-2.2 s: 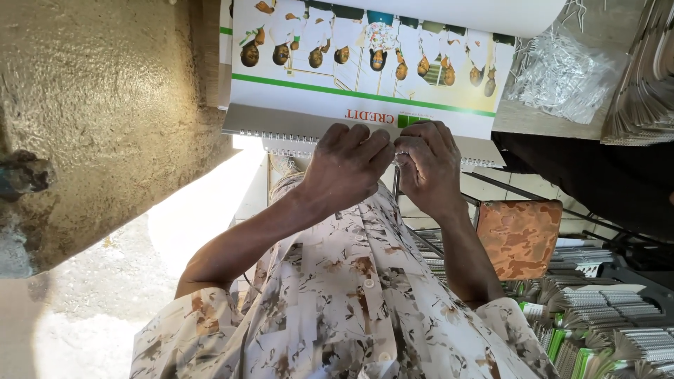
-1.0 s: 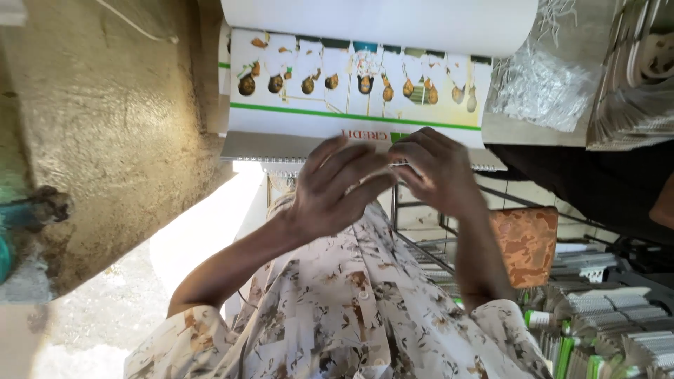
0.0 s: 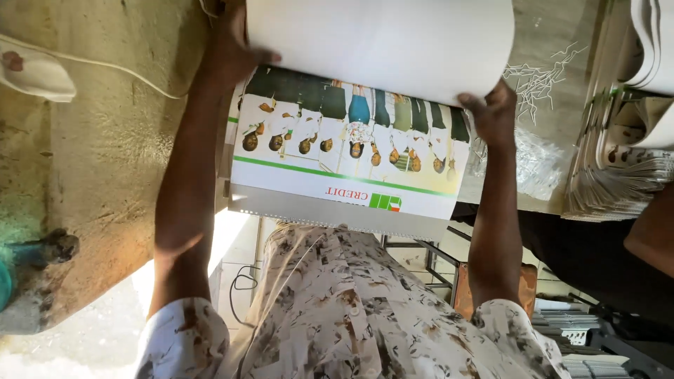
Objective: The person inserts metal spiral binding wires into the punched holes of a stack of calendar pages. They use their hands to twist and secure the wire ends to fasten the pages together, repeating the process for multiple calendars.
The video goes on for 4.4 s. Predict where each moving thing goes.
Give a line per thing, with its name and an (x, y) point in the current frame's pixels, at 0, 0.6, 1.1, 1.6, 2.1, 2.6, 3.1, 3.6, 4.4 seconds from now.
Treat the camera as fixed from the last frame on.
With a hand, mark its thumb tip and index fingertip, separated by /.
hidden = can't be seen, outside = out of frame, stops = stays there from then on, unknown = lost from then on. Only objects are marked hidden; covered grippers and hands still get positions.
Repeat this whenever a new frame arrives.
white wire hanger hook: hidden hidden hidden hidden hidden hidden hidden (415, 160) (374, 217)
left hand: (284, 63)/(265, 9) (284, 60)/(265, 23) (284, 56)/(255, 13) (283, 38)/(253, 25) unknown
right hand: (458, 97)/(471, 83) (447, 99)/(456, 95) (453, 95)/(477, 88) (455, 85)/(463, 87) (465, 58)/(479, 80) (491, 103)/(487, 115) (486, 104)/(492, 106) (440, 155)/(432, 155) (394, 219)/(382, 215)

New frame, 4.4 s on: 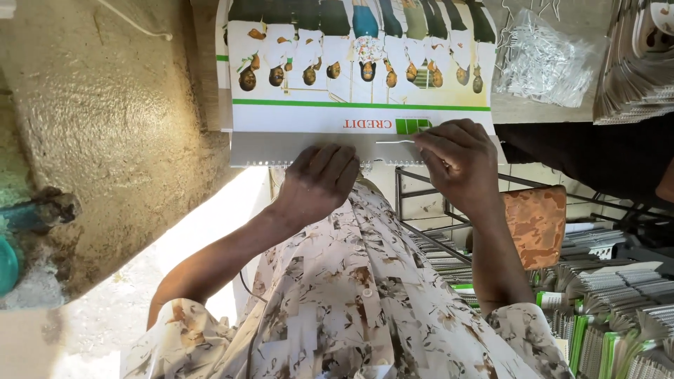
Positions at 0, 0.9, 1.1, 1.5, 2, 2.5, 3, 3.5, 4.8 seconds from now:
white wire hanger hook: (400, 142) (381, 162) (372, 161) (377, 149) (398, 138) (405, 134) (411, 131) (399, 140) (395, 130)
left hand: (346, 159)/(350, 163) (348, 156)/(353, 159) (341, 151)/(346, 157) (344, 142)/(349, 149) (387, 138)/(389, 145) (380, 126)/(390, 134) (378, 122)/(385, 134) (391, 128)/(377, 139) (362, 120)/(369, 128)
right hand: (424, 140)/(410, 137) (398, 167)/(396, 167) (385, 164)/(384, 167) (390, 154)/(392, 155) (401, 136)/(401, 136) (407, 130)/(407, 131) (406, 124)/(416, 119) (401, 136)/(406, 135) (409, 121)/(419, 117)

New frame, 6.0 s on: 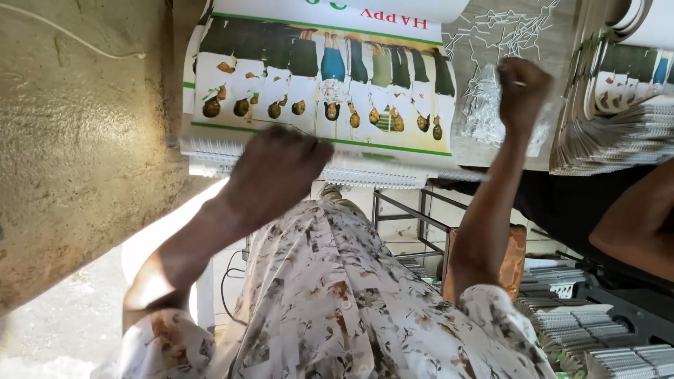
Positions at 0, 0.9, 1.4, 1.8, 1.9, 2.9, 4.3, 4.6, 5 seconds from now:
spiral-bound calendars with group photo: (329, 89) (326, 75) (317, 73) (317, 73) (318, 72) (323, 72) (319, 66) (322, 73) (325, 81)
white wire hanger hook: hidden (383, 122) (368, 133) (364, 130) (357, 134) (354, 140) (367, 123) (369, 136) (365, 141)
left hand: (295, 149)/(313, 151) (300, 132)/(310, 136) (312, 120)/(313, 129) (315, 121)/(315, 134) (313, 122)/(313, 137) (325, 124)/(327, 132) (336, 112)/(340, 128) (343, 110)/(345, 124) (351, 116)/(343, 122)
right hand: (504, 61)/(497, 64) (404, 122)/(404, 110) (379, 136)/(377, 138) (368, 137)/(369, 139) (364, 138)/(366, 140) (352, 135)/(355, 129) (356, 121)/(358, 123) stops

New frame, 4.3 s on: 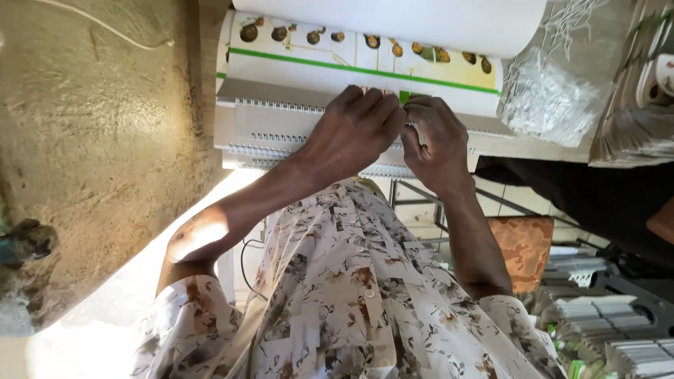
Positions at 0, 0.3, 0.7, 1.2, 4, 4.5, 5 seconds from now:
spiral-bound calendars with group photo: (364, 59) (366, 66) (369, 74) (383, 55) (373, 49) stops
white wire hanger hook: (405, 116) (407, 129) (401, 134) (391, 114) (373, 142) stops
white wire hanger hook: hidden hidden hidden hidden (554, 94) (505, 102) (451, 111)
left hand: (380, 109)/(383, 126) (388, 107)/(389, 122) (394, 113)/(387, 120) (384, 119)/(391, 113) outside unknown
right hand: (401, 119)/(403, 121) (397, 119)/(405, 122) (401, 118)/(405, 124) (408, 110)/(421, 107) (556, 93)/(551, 94) outside outside

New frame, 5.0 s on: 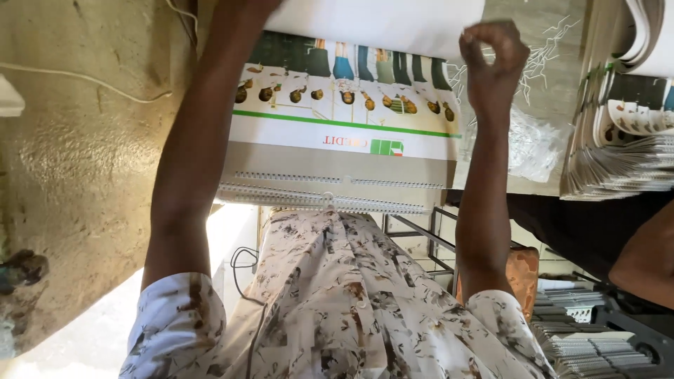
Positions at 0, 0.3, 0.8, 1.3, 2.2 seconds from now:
spiral-bound calendars with group photo: (340, 102) (338, 104) (329, 114) stops
white wire hanger hook: (412, 153) (380, 158) (390, 175) (360, 183) (361, 176)
right hand: (462, 34)/(462, 39) (400, 161)/(396, 161) (407, 183)/(405, 183) (381, 187)/(374, 189) (363, 174)/(367, 171)

